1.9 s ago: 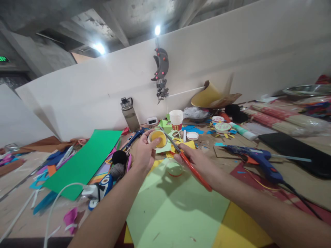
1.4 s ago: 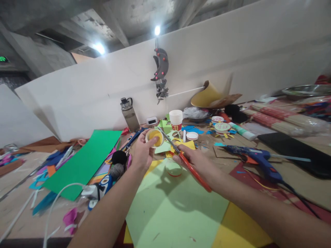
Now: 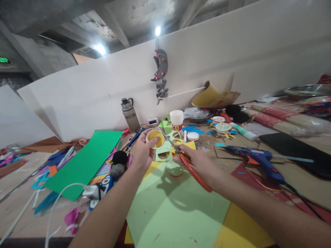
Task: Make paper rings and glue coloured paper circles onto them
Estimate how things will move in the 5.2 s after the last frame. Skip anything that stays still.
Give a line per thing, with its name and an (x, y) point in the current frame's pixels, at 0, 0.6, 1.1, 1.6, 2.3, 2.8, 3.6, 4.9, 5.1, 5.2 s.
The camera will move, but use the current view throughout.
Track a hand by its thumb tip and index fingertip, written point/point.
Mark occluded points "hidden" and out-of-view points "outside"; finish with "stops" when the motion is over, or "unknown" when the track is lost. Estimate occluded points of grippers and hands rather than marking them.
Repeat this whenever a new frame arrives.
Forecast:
white paper ring with green base: (155, 138) (151, 138) (150, 138) (152, 138) (152, 139) (154, 143) stops
left hand: (161, 139)/(153, 130) (156, 136)/(149, 129) (154, 134)/(147, 126) (156, 136)/(149, 127) (155, 136)/(150, 133) (159, 141)/(157, 138) (158, 143)/(156, 140) (161, 145)/(158, 139) stops
right hand: (173, 158)/(179, 159) (172, 157)/(174, 153) (172, 159)/(174, 152) (174, 157)/(174, 149) (173, 155)/(174, 151) (175, 157)/(173, 148) stops

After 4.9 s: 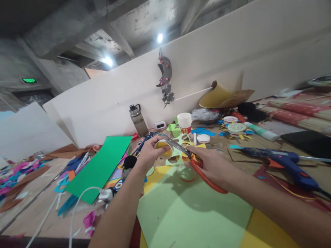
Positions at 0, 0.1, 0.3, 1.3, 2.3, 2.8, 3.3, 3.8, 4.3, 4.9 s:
scissors with red and yellow handles: (191, 158) (191, 158) (191, 157) hidden (195, 179) (187, 191) (188, 200) (186, 201) stops
white paper ring with green base: (164, 149) (164, 149) (164, 148) (162, 151) (151, 138) (153, 135) (152, 137) (155, 140) (181, 149) (185, 148)
yellow paper circle: (164, 149) (164, 150) (164, 149) (162, 153) (150, 136) hidden hidden hidden (181, 150) (185, 149)
left hand: (170, 148)/(167, 142) (171, 149)/(167, 141) (171, 149)/(169, 142) (169, 154)/(167, 150) (151, 139)/(150, 133) (153, 136)/(154, 133) (154, 137)/(152, 133) (159, 137)/(158, 135) (186, 157)/(181, 139) (179, 152)/(184, 138)

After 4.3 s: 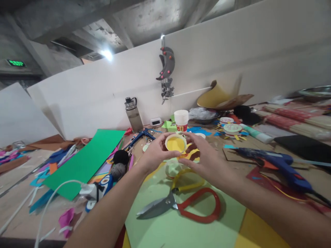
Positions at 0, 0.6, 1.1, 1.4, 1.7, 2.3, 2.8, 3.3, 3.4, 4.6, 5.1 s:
yellow paper circle: (176, 145) (180, 143) (179, 145) (180, 144) (180, 143) (181, 141) (174, 146) (175, 146) (175, 146) (183, 143) (188, 151)
left hand: (181, 152)/(177, 134) (174, 146)/(181, 132) (174, 148)/(180, 134) (175, 147)/(180, 136) (175, 147)/(179, 137) (176, 147)/(179, 136) (177, 142)/(178, 140) (177, 143)/(177, 141) (178, 143)/(177, 141) (183, 145)/(185, 139) (185, 154)/(183, 140)
right hand: (181, 155)/(182, 134) (181, 152)/(184, 136) (182, 152)/(185, 136) (182, 152)/(185, 136) (182, 152)/(185, 135) (185, 150)/(188, 136) (187, 152)/(182, 141) (186, 151)/(183, 142) (185, 151)/(183, 142) (188, 148)/(187, 138) (186, 143)/(181, 141)

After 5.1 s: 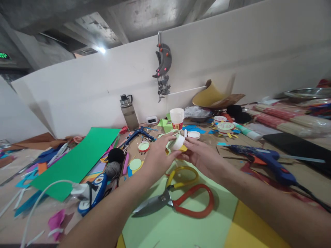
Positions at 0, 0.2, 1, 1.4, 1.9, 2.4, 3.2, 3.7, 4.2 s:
scissors with red and yellow handles: (171, 198) (171, 198) (171, 198) (171, 198) (171, 198) (171, 198) (171, 198) (172, 198) (174, 132)
white paper ring with green base: (177, 143) (176, 144) (164, 142) (165, 139) (163, 137) (159, 135) (158, 131) (149, 129) (151, 131)
yellow paper circle: (183, 148) (182, 149) (183, 147) (183, 141) (185, 146) (190, 156) (189, 153) (189, 153) hidden
left hand: (180, 152)/(179, 138) (181, 153)/(176, 140) (167, 143)/(168, 139) (162, 139)/(164, 136) (158, 135)/(163, 133) (155, 134)/(159, 132) (163, 136)/(157, 128) (155, 132)/(147, 126) (158, 135)/(146, 127)
right hand: (182, 141)/(177, 139) (181, 141)/(177, 142) (182, 145)/(183, 142) (181, 149)/(179, 135) (184, 141)/(186, 149) (187, 151)/(188, 152) (191, 164)/(182, 163) (196, 192)/(171, 183) (180, 143)/(175, 127)

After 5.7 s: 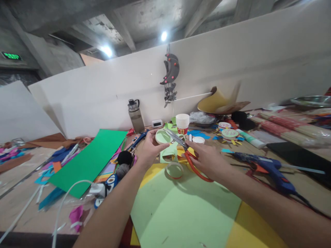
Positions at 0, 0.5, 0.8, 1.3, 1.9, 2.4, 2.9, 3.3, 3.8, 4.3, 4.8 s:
left hand: (170, 144)/(160, 132) (165, 140)/(161, 130) (166, 142)/(163, 131) (158, 137)/(160, 131) (153, 133)/(162, 134) (155, 134)/(165, 137) (151, 133)/(162, 129) (163, 141)/(163, 132) (155, 135)/(162, 136) (156, 137)/(165, 138) (155, 135)/(159, 127)

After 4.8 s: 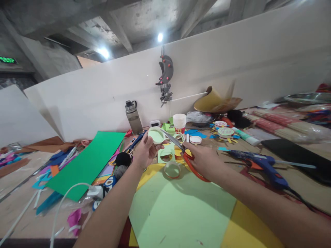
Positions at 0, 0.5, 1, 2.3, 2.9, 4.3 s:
white paper ring with green base: (156, 135) (159, 136) (158, 136) (157, 136) (161, 139) (161, 137)
left hand: (151, 136)/(156, 128) (152, 136)/(160, 133) (150, 134)/(159, 134) (149, 132)/(158, 135) (153, 136)/(162, 140) (152, 134)/(162, 136)

